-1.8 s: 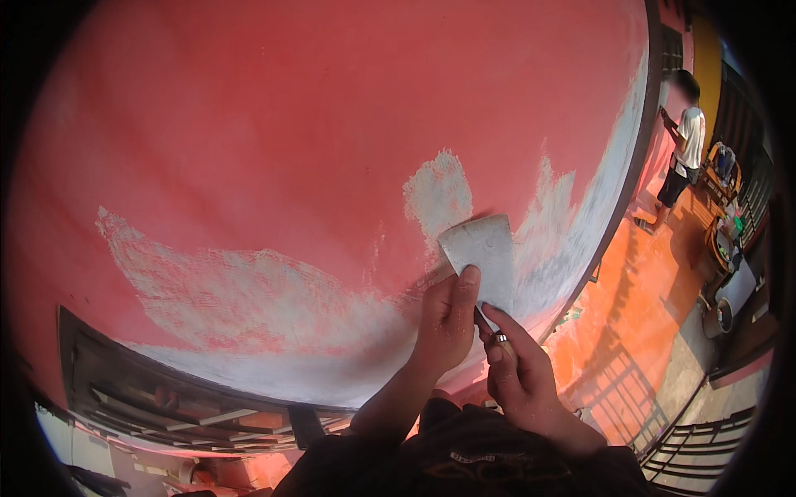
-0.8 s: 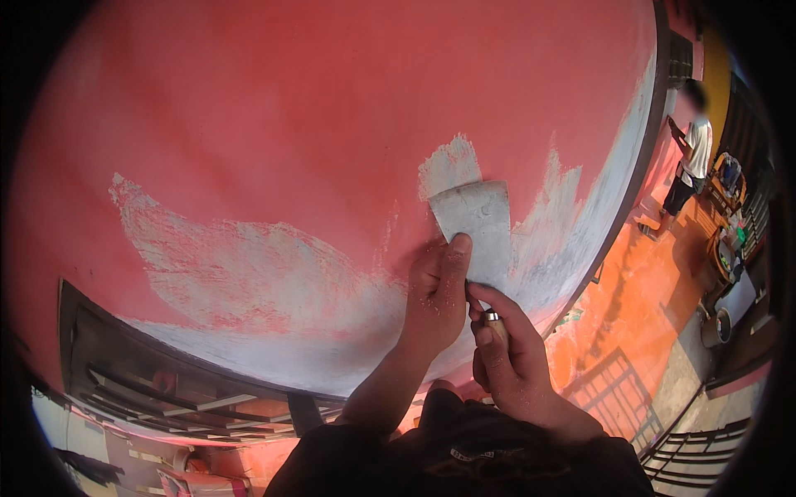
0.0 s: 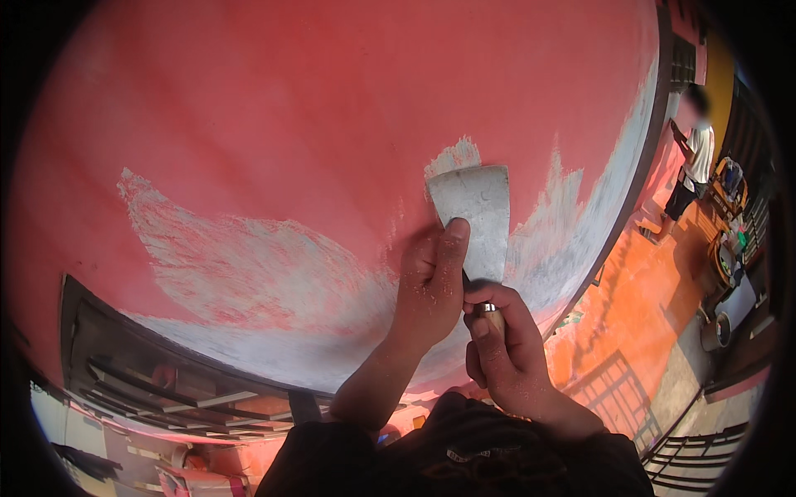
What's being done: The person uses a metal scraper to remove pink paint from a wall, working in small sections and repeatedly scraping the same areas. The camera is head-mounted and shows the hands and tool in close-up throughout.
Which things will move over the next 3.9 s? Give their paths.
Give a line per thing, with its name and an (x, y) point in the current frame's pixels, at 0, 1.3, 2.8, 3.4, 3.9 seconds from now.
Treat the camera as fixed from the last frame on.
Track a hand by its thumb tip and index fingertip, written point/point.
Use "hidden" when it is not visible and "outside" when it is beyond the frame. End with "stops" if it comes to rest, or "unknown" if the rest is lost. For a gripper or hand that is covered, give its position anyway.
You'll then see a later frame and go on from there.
metal scraper with wooden handle: (479, 230) (475, 270) (482, 222) (485, 226) (490, 271)
left hand: (457, 232)/(465, 283) (457, 244)/(476, 282) (461, 208)/(478, 244) (464, 210)/(483, 249) (477, 265)/(488, 296)
right hand: (480, 330)/(469, 304) (474, 349)/(469, 333) (478, 321)/(475, 308) (484, 318)/(479, 304) (495, 350)/(509, 299)

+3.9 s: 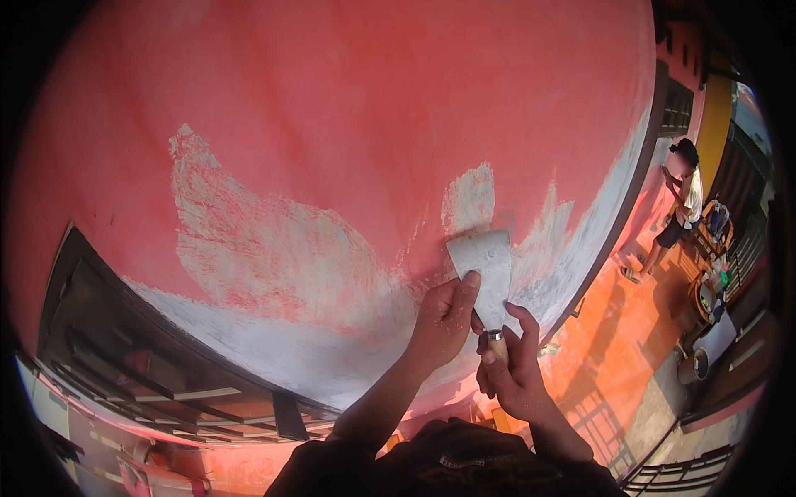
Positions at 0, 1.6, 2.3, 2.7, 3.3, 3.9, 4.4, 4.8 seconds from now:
metal scraper with wooden handle: (488, 283) (490, 323) (481, 319) (479, 316) (482, 308) (487, 304) (492, 293) (490, 300)
left hand: (477, 277)/(483, 307) (450, 369)/(463, 367) (475, 314)/(494, 326) (469, 309)/(490, 322) (471, 305)/(493, 316) (475, 304)/(496, 311) (478, 291)/(502, 298) (479, 292)/(501, 303)
right hand: (488, 354)/(502, 310) (490, 364)/(484, 357) (482, 371)/(474, 359) (475, 368)/(469, 358) (478, 363)/(470, 351) (477, 356)/(471, 341) (482, 347)/(474, 329) (485, 351)/(475, 336)

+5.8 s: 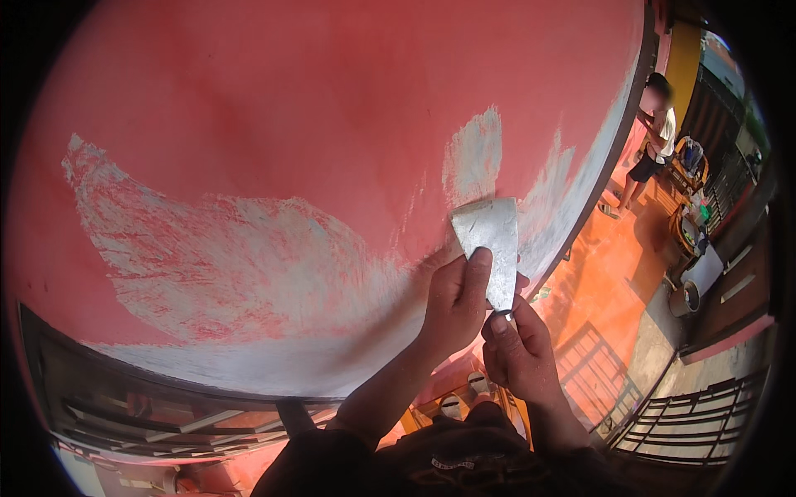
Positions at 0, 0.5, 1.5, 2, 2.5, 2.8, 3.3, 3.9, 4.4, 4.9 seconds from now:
metal scraper with wooden handle: (496, 255) (504, 252) (509, 231) (506, 243) (512, 234) (514, 234) (518, 224) (518, 222) (518, 214) (518, 215)
left hand: (483, 247)/(513, 261) (490, 241)/(519, 251) (495, 220)/(524, 235) (498, 226)/(523, 239) (502, 224)/(528, 238) (504, 220)/(530, 230) (507, 220)/(529, 227) (508, 210)/(529, 228) (505, 209)/(524, 225) (506, 200)/(531, 213)
right hand: (499, 316)/(483, 295) (502, 317)/(486, 289) (508, 304)/(491, 272) (507, 307)/(490, 283) (514, 306)/(496, 276) (513, 307)/(495, 283) (514, 306)/(499, 271) (517, 300)/(497, 287) (513, 294)/(492, 280) (520, 293)/(497, 277)

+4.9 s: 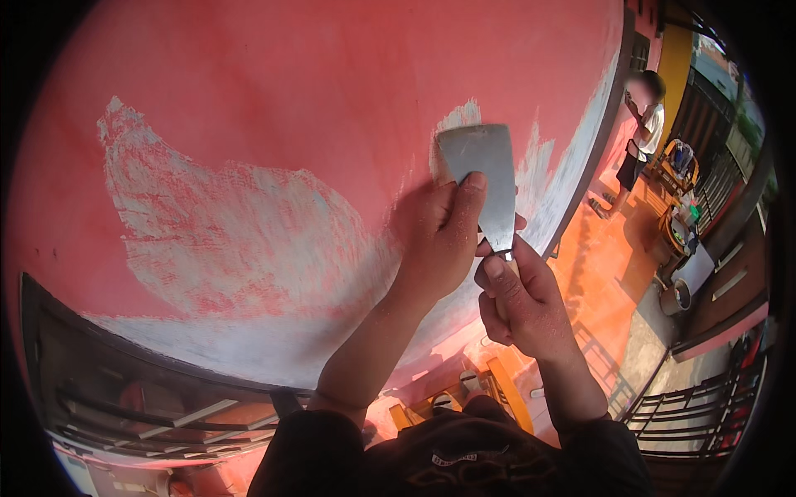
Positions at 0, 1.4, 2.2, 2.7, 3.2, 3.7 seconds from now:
metal scraper with wooden handle: (490, 190) (457, 197) (464, 193) (459, 191) (461, 185) (466, 184)
left hand: (478, 175)/(503, 189) (464, 300)/(482, 308) (468, 297)/(491, 310) (465, 294)/(490, 306) (468, 288)/(492, 304) (471, 288)/(497, 304)
right hand: (496, 260)/(474, 248) (453, 180)/(435, 207) (453, 180)/(442, 201) (449, 180)/(436, 204) (449, 175)/(436, 199) (453, 175)/(440, 194)

